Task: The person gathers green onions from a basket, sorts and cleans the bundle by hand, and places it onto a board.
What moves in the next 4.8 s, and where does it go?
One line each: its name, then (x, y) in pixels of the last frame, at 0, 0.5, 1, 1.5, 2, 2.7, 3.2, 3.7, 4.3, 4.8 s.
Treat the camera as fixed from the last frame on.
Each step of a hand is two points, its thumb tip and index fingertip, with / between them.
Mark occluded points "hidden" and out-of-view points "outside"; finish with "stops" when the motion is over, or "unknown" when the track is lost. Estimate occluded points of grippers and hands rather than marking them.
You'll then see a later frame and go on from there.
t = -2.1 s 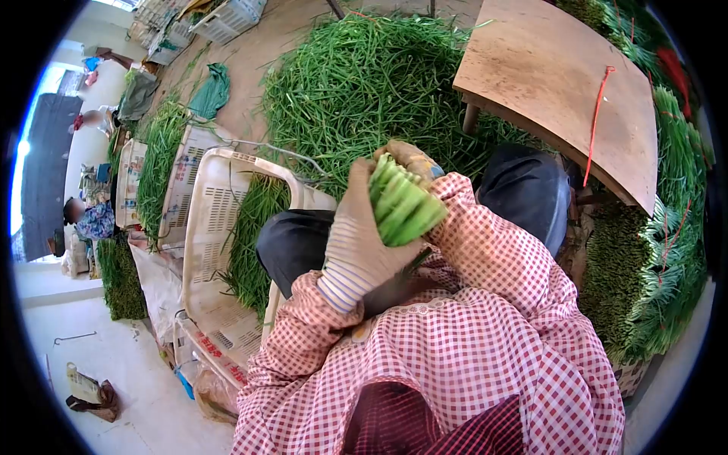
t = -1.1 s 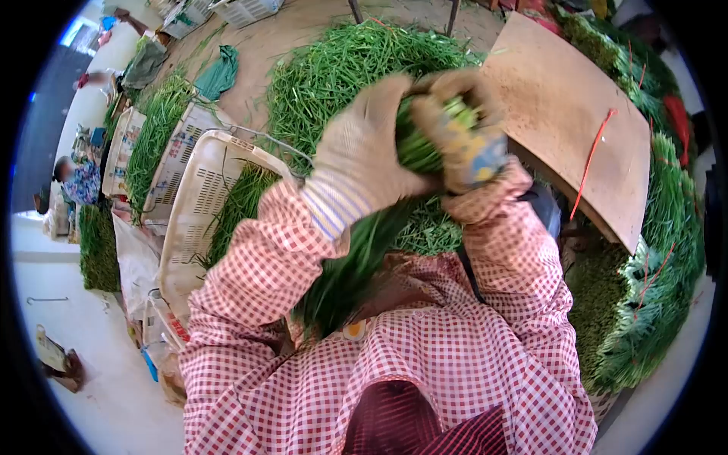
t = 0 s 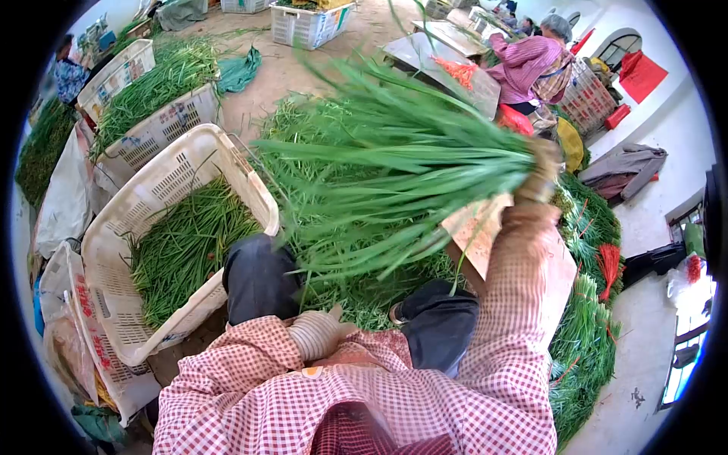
bundle of green onions: (415, 171) (369, 209) (409, 233) (530, 232) (505, 260) (494, 245) (501, 241) (495, 237) (501, 213) (501, 213)
white plastic basket: (176, 239) (176, 239) (176, 239) (176, 239) (176, 239) (176, 239) (176, 239) (176, 239) (176, 239) (184, 219)
left hand: (337, 340)/(349, 331) (344, 341)/(362, 318) (413, 283)/(417, 233) (538, 266)/(567, 255) (510, 298)/(536, 276) (497, 326)/(515, 311) unknown
right hand: (523, 146)/(529, 146) (431, 167)/(436, 164) (461, 225)/(469, 223) (571, 285)/(573, 284) (549, 298)/(549, 290) (525, 301)/(543, 275) (523, 293)/(549, 269) (522, 286)/(544, 262) (375, 204)/(379, 180) (258, 194)/(263, 179)

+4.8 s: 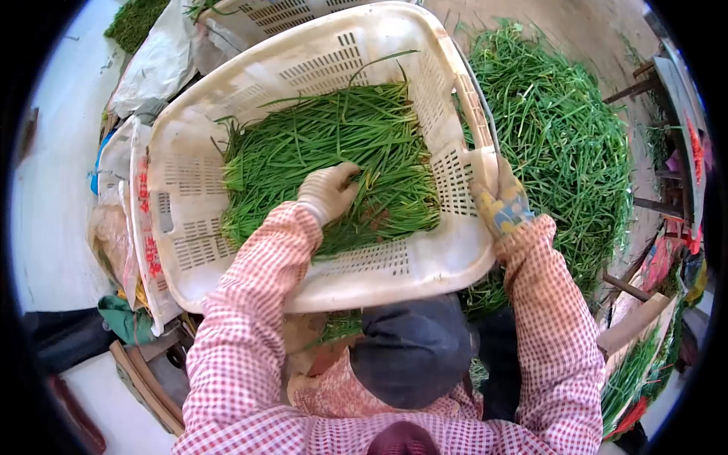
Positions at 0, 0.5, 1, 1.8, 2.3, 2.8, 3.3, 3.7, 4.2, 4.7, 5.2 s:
bundle of green onions: hidden (371, 117) (349, 123) (365, 116) (345, 129) (359, 122) (345, 134) (340, 129) (337, 170) (330, 167) (328, 177)
white plastic basket: (324, 165) (363, 128) (336, 131) (347, 139) (335, 144) (336, 146) (328, 153) (326, 159) (319, 160) (328, 185) (328, 185)
left hand: (356, 189)/(354, 169) (372, 158)/(372, 117) (372, 161)/(375, 132) (361, 128)/(358, 87) (365, 140)/(360, 115) (363, 136)/(366, 107) (365, 141)/(366, 113) (355, 149)/(347, 114) (361, 178)/(371, 156) (357, 191)/(366, 170) (359, 241)/(355, 222)
right hand: (474, 182)/(488, 153) (476, 186)/(489, 158) (476, 186)/(488, 161) (475, 188)/(485, 166) (475, 188)/(483, 164) (475, 187)/(483, 165) (474, 187)/(479, 161) (475, 185)/(483, 162) (475, 169)/(492, 135) (377, 171)/(397, 132) (378, 182)/(397, 138)

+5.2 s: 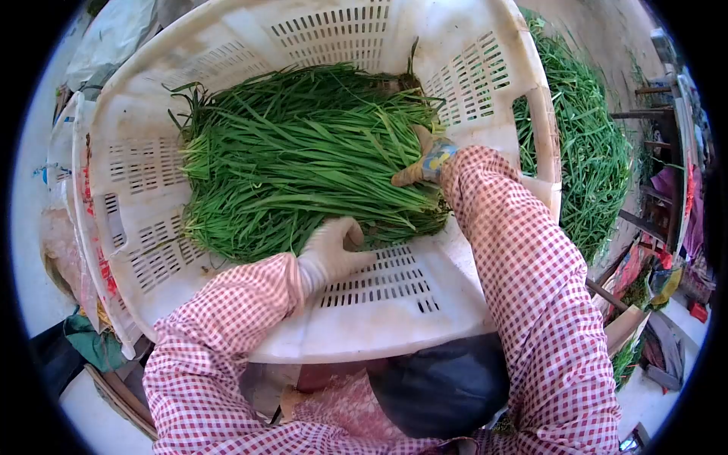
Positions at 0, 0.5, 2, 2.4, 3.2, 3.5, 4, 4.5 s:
bundle of green onions: (324, 171) (324, 174) (342, 136) (305, 151) (312, 159) (318, 158) (390, 124) (633, 235)
left hand: (369, 259)/(361, 231) (367, 190)/(389, 188) (330, 257)/(313, 250) (355, 179)/(376, 178) (366, 186)/(387, 185) (362, 223)/(381, 211) (339, 191)/(341, 175) (553, 396)/(555, 293)
right hand: (393, 185)/(412, 127) (384, 215)/(402, 175) (404, 188)/(404, 155) (369, 241)/(379, 176) (358, 239)/(395, 176) (367, 229)/(376, 176) (524, 291)/(470, 233) (602, 358)/(618, 284)

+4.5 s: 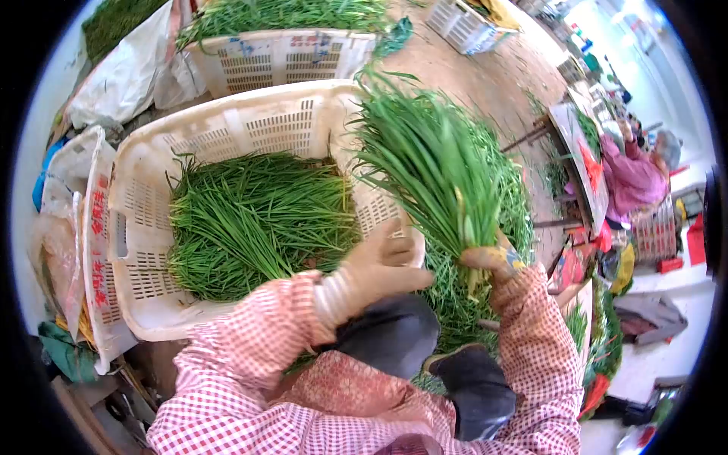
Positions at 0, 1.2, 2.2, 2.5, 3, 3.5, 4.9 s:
bundle of green onions: (444, 182) (601, 307) (583, 335) (502, 380) (502, 382) (441, 387) (417, 369)
handful of loose green leaves: hidden hidden hidden hidden hidden (537, 335) (516, 345)
left hand: (418, 267)/(404, 226) (561, 356)/(572, 328) (541, 374)/(512, 368) (515, 374)/(506, 357) (458, 424)/(463, 400) (390, 454)/(412, 419) (388, 432)/(395, 395)
right hand: (466, 257)/(464, 221) (624, 324)/(609, 278) (578, 343)/(576, 324) (507, 396)/(508, 393) (531, 395)/(521, 357) (538, 338)/(526, 338) (524, 334)/(524, 318)

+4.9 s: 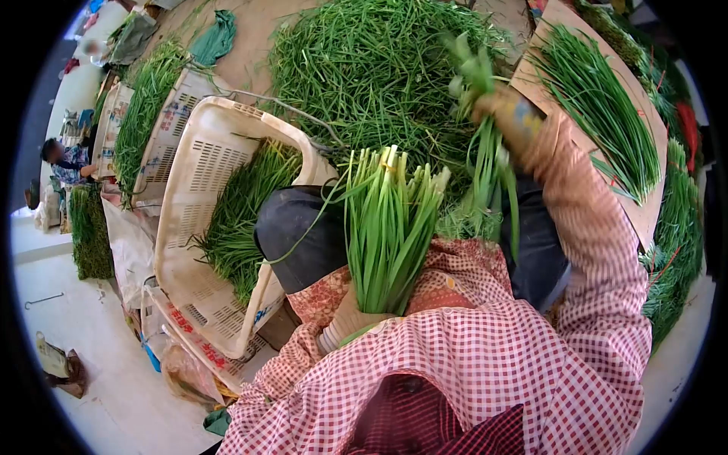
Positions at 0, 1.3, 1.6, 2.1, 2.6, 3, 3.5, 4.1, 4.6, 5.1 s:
bundle of green onions: (387, 233) (424, 253) (426, 245) (424, 239) (424, 244) (418, 242) (397, 242) (395, 237) stops
handful of loose green leaves: (483, 125) (366, 213) (408, 109) (395, 134) (481, 100) (432, 146) (430, 193) (416, 149) hidden hidden
left hand: (399, 315)/(389, 271) (421, 304)/(403, 257) (417, 310)/(397, 261) (393, 320)/(396, 269) (408, 322)/(409, 273) (405, 327)/(409, 276) (402, 321)/(395, 279) (397, 317)/(393, 281) (379, 288)/(387, 264) (397, 291)/(398, 266)
right hand: (475, 106)/(464, 91) (405, 207)/(397, 192) (426, 130)/(428, 118) (419, 121)/(383, 154) (456, 81)/(458, 94) (434, 171)/(421, 162) (462, 199)/(438, 170) (446, 160)/(442, 154) (430, 131)/(429, 129) (409, 208)/(403, 206)

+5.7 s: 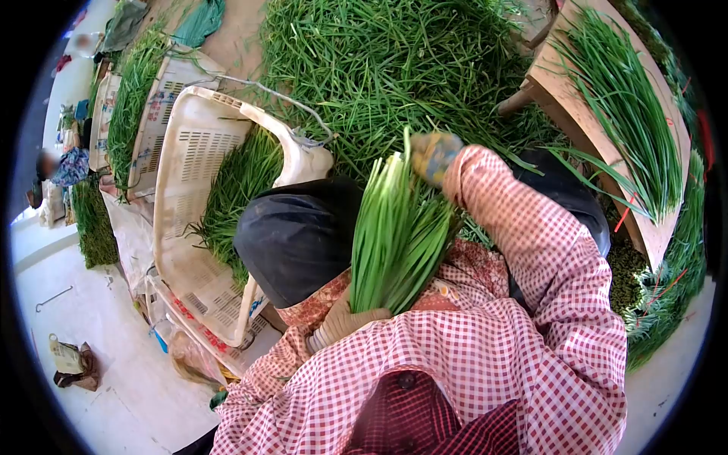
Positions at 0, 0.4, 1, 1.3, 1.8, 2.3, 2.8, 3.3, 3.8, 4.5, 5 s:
bundle of green onions: (392, 241) (390, 242) (386, 243) (384, 244) (357, 250) (354, 252) (331, 246) (340, 241) (350, 242) (352, 243) (359, 241)
few green onion stalks: (407, 154) (403, 125) (461, 82) (404, 121) (429, 156) (436, 117) hidden hidden hidden hidden hidden
right hand: (413, 140)/(406, 145) (401, 139)/(396, 137) (459, 98)/(456, 94) (398, 146)/(401, 159) (431, 199)/(431, 184) (453, 139)/(449, 139) (394, 255)/(385, 202) (468, 172)/(459, 167) (437, 242)/(414, 219) (423, 205)/(421, 196) (414, 197)/(418, 159)

